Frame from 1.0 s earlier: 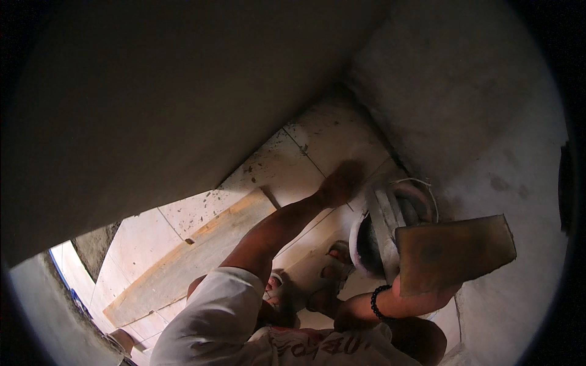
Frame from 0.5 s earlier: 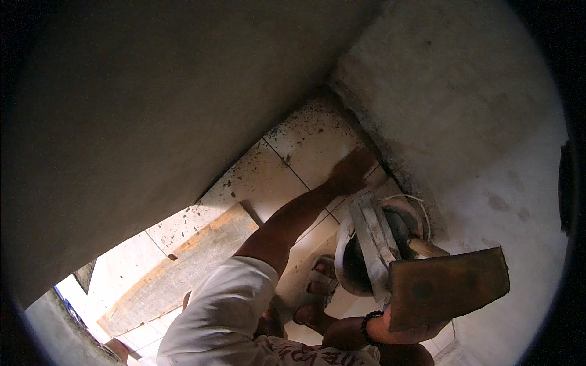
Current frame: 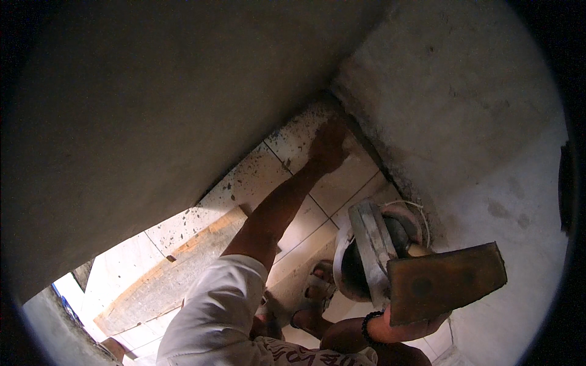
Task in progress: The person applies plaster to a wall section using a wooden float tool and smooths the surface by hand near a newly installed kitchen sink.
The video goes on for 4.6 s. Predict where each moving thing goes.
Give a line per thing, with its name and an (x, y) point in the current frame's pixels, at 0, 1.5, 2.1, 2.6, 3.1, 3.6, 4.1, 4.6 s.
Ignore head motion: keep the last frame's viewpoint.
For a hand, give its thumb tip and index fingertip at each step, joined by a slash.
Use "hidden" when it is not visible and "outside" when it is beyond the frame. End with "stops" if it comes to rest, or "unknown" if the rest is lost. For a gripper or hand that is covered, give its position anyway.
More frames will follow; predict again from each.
wooden plastering float: (446, 283) (434, 264) (419, 268) (402, 256) (356, 248) (305, 265) (364, 271) (372, 277)
left hand: (350, 150)/(344, 124) (315, 140)/(287, 126) (284, 162)/(257, 150) (298, 204)/(280, 174) (162, 259)/(151, 237) (79, 138)/(74, 134) (164, 216)/(148, 208) (237, 222)/(225, 215)
right hand: (409, 287)/(439, 283) (423, 275)/(445, 249) (412, 281)/(443, 247) (406, 276)/(428, 244) (365, 271)/(392, 226) (316, 300)/(346, 260) (368, 294)/(399, 252) (381, 302)/(412, 255)

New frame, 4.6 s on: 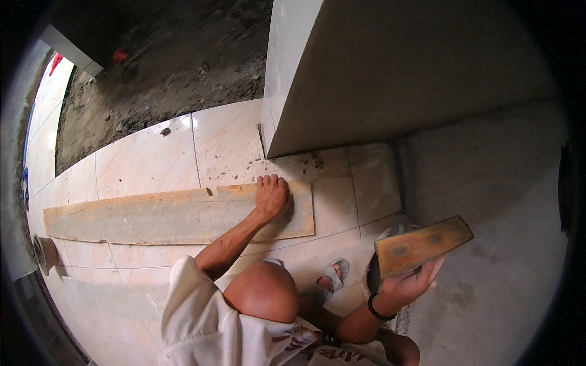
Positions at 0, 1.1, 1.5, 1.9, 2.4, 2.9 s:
wooden plastering float: (422, 246) (412, 232) (403, 228) (401, 226) (399, 226) (392, 226)
left hand: (288, 195)/(280, 184) (346, 173)/(335, 151) (330, 179)/(313, 155) (302, 186)/(291, 163) (277, 194)/(269, 168) (251, 192)/(265, 166)
right hand: (430, 258)/(444, 239) (419, 239)/(432, 223) (412, 236)/(422, 219) (402, 235)/(421, 218) (406, 234)/(415, 218) (400, 232)/(402, 220)

